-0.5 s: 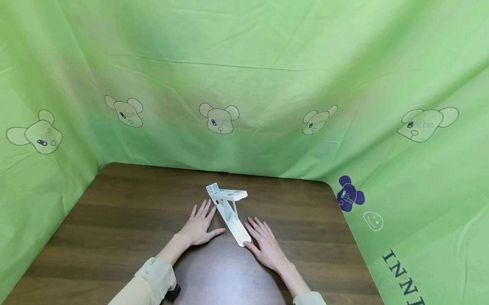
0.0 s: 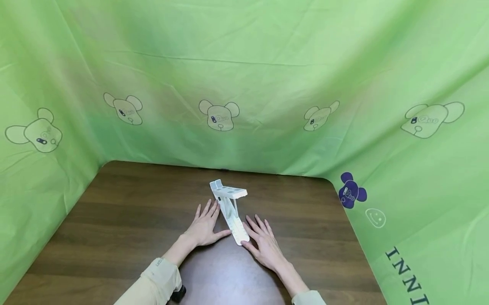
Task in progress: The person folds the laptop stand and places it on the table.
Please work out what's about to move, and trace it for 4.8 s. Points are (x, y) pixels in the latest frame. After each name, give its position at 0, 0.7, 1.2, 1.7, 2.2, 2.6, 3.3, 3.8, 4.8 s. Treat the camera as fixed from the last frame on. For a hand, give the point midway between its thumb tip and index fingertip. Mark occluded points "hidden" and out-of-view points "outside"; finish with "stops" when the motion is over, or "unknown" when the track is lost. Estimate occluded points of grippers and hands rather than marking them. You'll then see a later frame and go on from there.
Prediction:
left hand: (238, 217) (239, 215) (236, 215) (235, 214) (235, 215) (234, 217) (234, 221) (234, 227) (240, 191)
right hand: (256, 233) (251, 232) (247, 233) (243, 233) (241, 233) (241, 233) (242, 232) (242, 232) (250, 190)

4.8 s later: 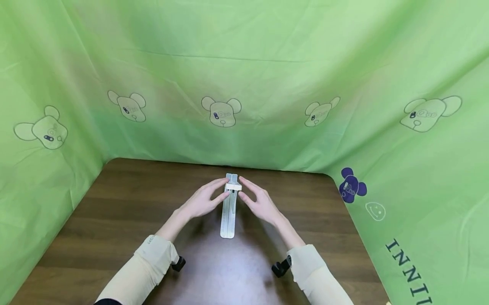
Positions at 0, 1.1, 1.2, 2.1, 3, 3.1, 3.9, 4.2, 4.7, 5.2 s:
left hand: (242, 186) (242, 175) (242, 174) (244, 161) (245, 160) (245, 160) (238, 172) (238, 180) stops
right hand: (252, 186) (250, 176) (251, 175) (252, 162) (253, 160) (253, 161) (255, 172) (253, 182) (249, 187) (249, 185)

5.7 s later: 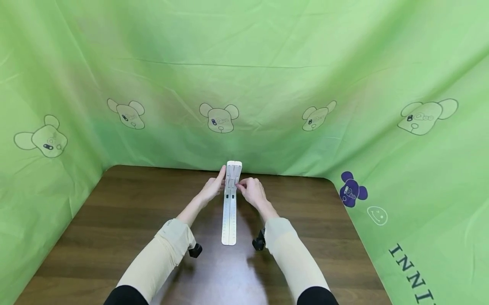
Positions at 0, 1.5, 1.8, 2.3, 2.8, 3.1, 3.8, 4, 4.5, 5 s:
left hand: (239, 174) (242, 172) (240, 177) (242, 187) (241, 192) (242, 195) (240, 210) (240, 215) (237, 223) (236, 225)
right hand: (250, 186) (250, 171) (249, 173) (249, 185) (249, 194) (251, 197) (247, 211) (246, 216) (246, 223) (246, 225)

